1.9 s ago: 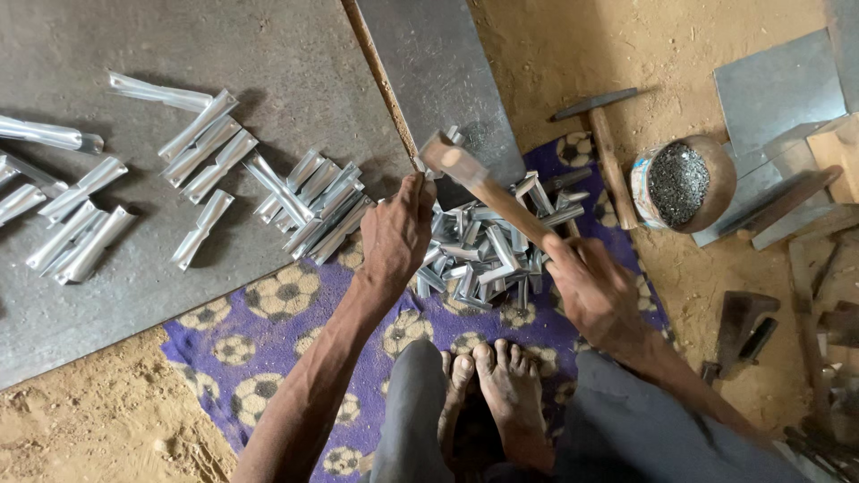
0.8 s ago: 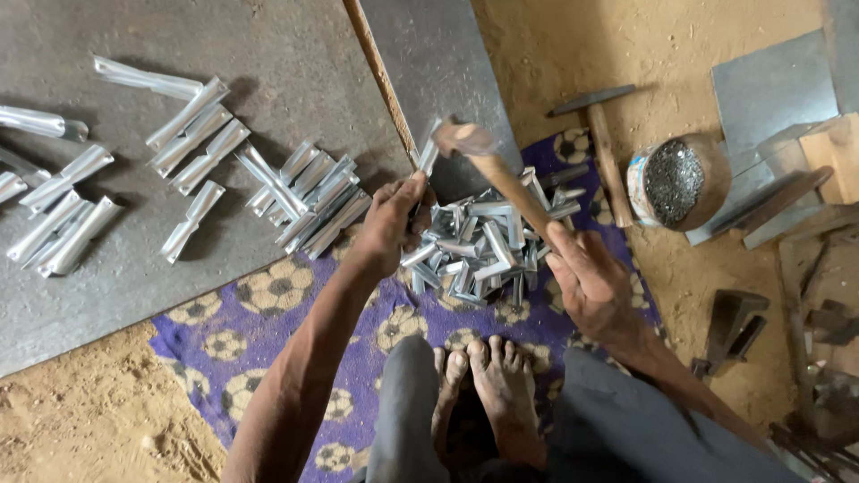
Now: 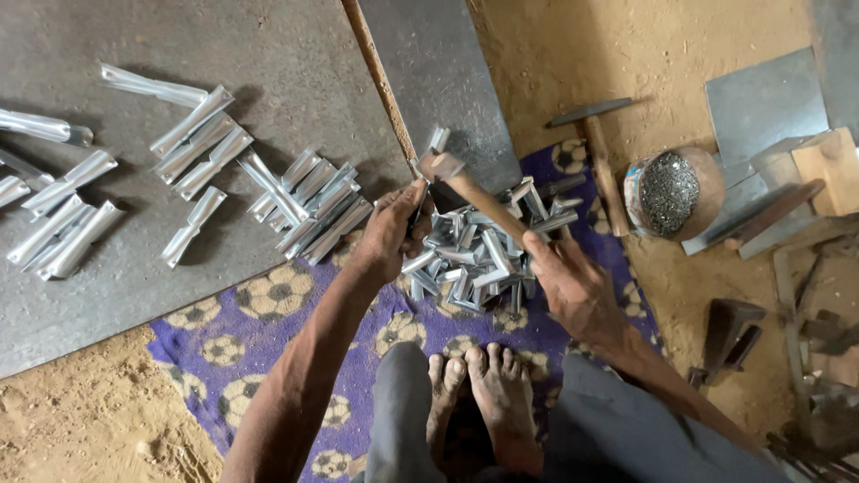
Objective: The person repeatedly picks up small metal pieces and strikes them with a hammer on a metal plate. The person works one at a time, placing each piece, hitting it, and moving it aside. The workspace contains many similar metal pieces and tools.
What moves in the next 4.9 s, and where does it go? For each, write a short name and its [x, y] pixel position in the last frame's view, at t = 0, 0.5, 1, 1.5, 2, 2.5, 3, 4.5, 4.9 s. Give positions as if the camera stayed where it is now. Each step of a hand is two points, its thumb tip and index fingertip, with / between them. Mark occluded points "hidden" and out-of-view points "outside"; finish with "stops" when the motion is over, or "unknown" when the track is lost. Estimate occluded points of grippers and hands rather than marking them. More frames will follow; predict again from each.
wooden-handled hammer with flat square face: [490, 205] [508, 171] [519, 183] [519, 183] [519, 183] [521, 168] [527, 178] [506, 162] [535, 185]
folded silver metal strip: [429, 161] [461, 218] [471, 268] [483, 255] [488, 209] [428, 152] [427, 154] [442, 154] [443, 155]
left hand: [416, 182]/[426, 212] [444, 232]/[435, 223] [468, 277]/[459, 250] [466, 248]/[474, 226] [475, 246]/[484, 216] [419, 167]/[423, 189] [422, 167]/[415, 194] [436, 174]/[424, 188] [435, 174]/[427, 175]
right hand: [537, 268]/[536, 234] [518, 230]/[532, 182] [464, 282]/[456, 240] [483, 273]/[470, 250] [491, 205]/[482, 170] [535, 221]/[546, 174] [559, 247]/[570, 205] [542, 224]/[540, 186] [560, 259]/[570, 219]

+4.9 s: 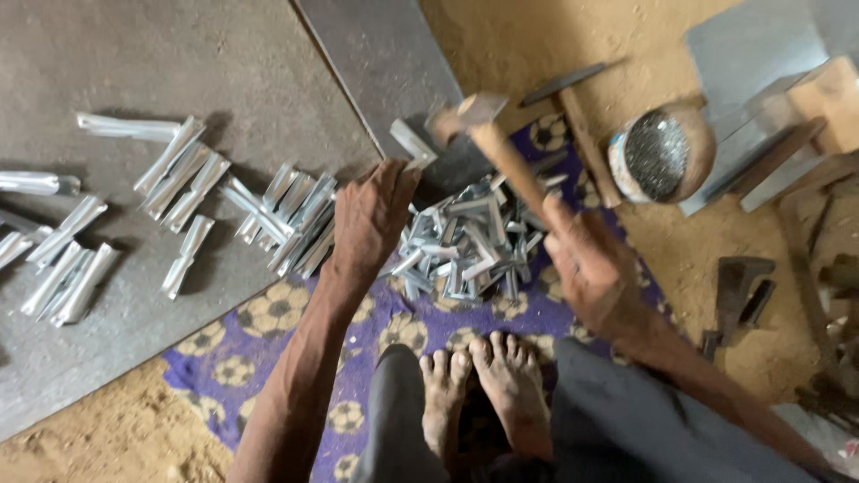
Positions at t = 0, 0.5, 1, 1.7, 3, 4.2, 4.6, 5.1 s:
wooden-handled hammer with flat square face: [514, 168] [510, 175] [493, 181] [472, 143] [501, 193] [484, 188] [489, 161] [484, 169]
folded silver metal strip: [420, 150] [392, 134] [399, 136] [402, 138] hidden hidden hidden hidden
folded silver metal strip: [187, 255] [187, 255] [187, 255] [187, 255] [380, 168] [407, 171] [412, 165] [397, 167]
left hand: [414, 171]/[408, 173] [363, 149]/[383, 172] [387, 141]/[369, 192] [385, 150]/[372, 194] [385, 177]/[379, 147] [406, 186]/[398, 208] [406, 190]/[396, 209] [391, 175]/[401, 205]
right hand: [550, 239]/[553, 198] [545, 237]/[545, 199] [537, 235]/[532, 204] [508, 201]/[506, 164] [538, 247]/[535, 207] [526, 231]/[520, 197] [527, 218]/[524, 179] [514, 208]/[509, 173]

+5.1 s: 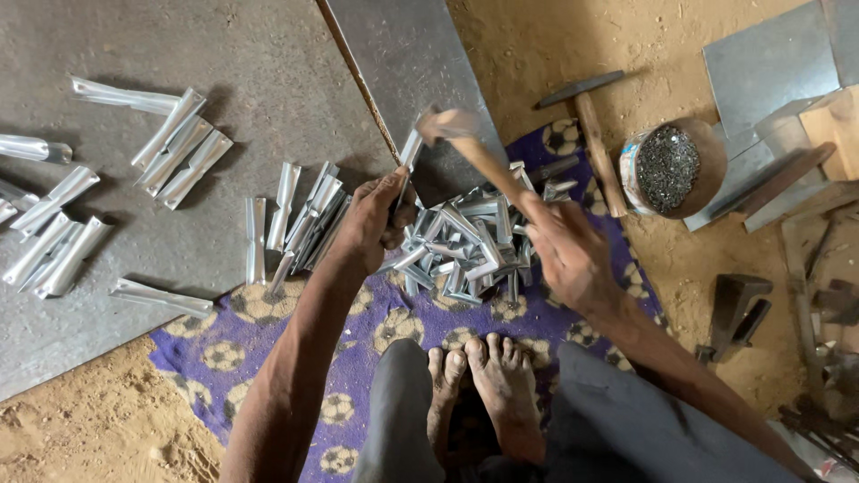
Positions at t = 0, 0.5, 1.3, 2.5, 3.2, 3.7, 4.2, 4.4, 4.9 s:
wooden-handled hammer with flat square face: [494, 170] [491, 178] [501, 178] [498, 174] [514, 162] [601, 187] [511, 192] [528, 163] [505, 172]
folded silver metal strip: [407, 161] [391, 148] [489, 275] [411, 154] [414, 146] [436, 150] stops
left hand: [397, 168]/[404, 200] [381, 167]/[394, 191] [486, 285]/[469, 262] [401, 168]/[417, 194] [407, 161]/[411, 194] [419, 172]/[418, 172] [422, 172]/[420, 176] stops
right hand: [520, 211]/[520, 176] [518, 223]/[517, 179] [480, 293]/[474, 258] [494, 203]/[517, 138] [568, 239]/[575, 202] [604, 264]/[638, 232] [548, 268]/[553, 225] [567, 251]/[579, 215] [557, 249]/[559, 207]

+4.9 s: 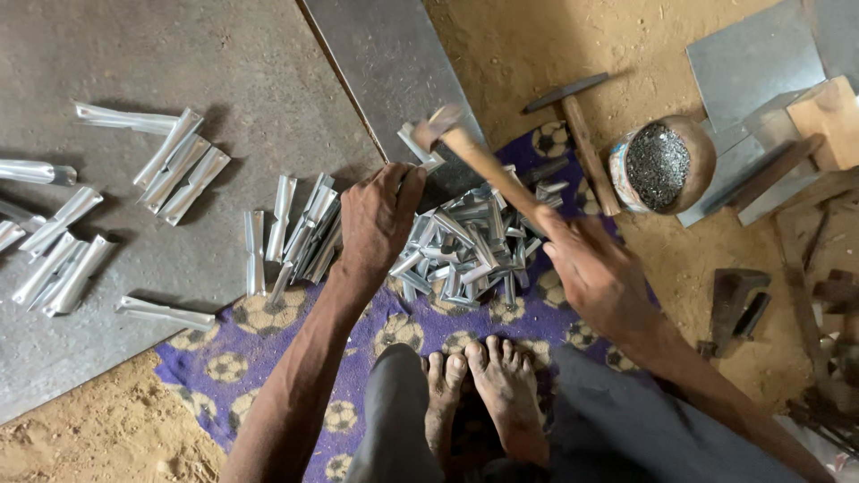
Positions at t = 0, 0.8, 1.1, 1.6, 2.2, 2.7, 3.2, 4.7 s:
wooden-handled hammer with flat square face: [497, 176] [520, 189] [526, 204] [502, 162] [483, 139] [493, 159] [508, 182] [481, 185]
folded silver metal strip: [425, 154] [404, 123] [407, 135] [405, 136] [419, 148] hidden hidden hidden
folded silver metal strip: [255, 252] [255, 252] [255, 252] [255, 252] [255, 252] [256, 249] [392, 184] [400, 175]
left hand: [418, 174]/[414, 184] [375, 145]/[391, 180] [387, 142]/[378, 186] [392, 143]/[371, 186] [403, 161]/[392, 198] [261, 249]/[249, 260] [381, 201]/[390, 191] [395, 187]/[407, 213]
right hand: [551, 249]/[550, 208] [556, 260]/[559, 224] [559, 262]/[566, 237] [535, 224]/[535, 191] [525, 203]/[521, 161] [531, 231]/[530, 183] [542, 246]/[548, 206] [535, 252]/[531, 217]

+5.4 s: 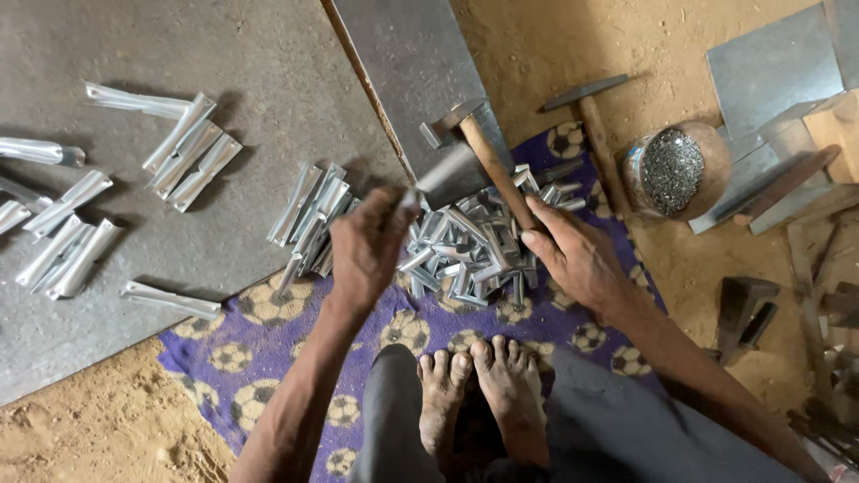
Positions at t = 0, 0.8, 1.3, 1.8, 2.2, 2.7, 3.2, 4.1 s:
wooden-handled hammer with flat square face: [499, 178] [515, 190] [515, 190] [499, 184] [532, 202] [556, 177] [549, 194] [521, 163]
folded silver metal strip: [429, 182] [496, 273] [501, 233] [435, 166] [439, 164] [444, 157] [444, 158] [443, 151]
left hand: [403, 203]/[407, 204] [474, 269]/[470, 257] [490, 263]/[461, 212] [414, 183]/[420, 210] [430, 177]/[427, 211] [427, 187]/[429, 176] [430, 184]/[426, 178] [434, 171]/[424, 185]
right hand: [524, 233]/[531, 193] [487, 316]/[466, 295] [514, 224]/[499, 205] [506, 231]/[509, 209] [576, 262]/[585, 219] [589, 256]/[593, 212] [568, 275]/[575, 237] [552, 235]/[559, 192]

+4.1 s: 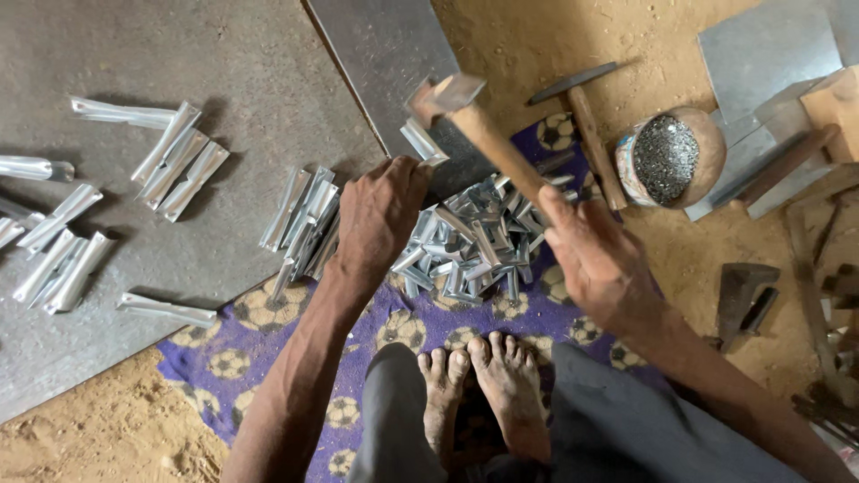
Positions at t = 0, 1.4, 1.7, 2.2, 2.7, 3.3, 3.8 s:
wooden-handled hammer with flat square face: [507, 158] [508, 197] [502, 169] [490, 143] [500, 163] [509, 171] [481, 181]
folded silver metal strip: [428, 149] [409, 138] [413, 140] [437, 162] hidden hidden hidden
folded silver metal strip: [285, 208] [285, 208] [285, 208] [285, 208] [286, 213] [406, 157] [409, 163]
left hand: [423, 169]/[415, 184] [392, 149]/[375, 196] [391, 153]/[376, 198] [414, 174]/[400, 204] [273, 214]/[271, 229] [398, 175]/[399, 197] [404, 180]/[400, 185]
right hand: [544, 228]/[548, 185] [545, 239]/[535, 210] [536, 221]/[535, 191] [530, 210]/[521, 165] [534, 229]/[532, 183] [544, 241]/[545, 201] [530, 242]/[526, 213]

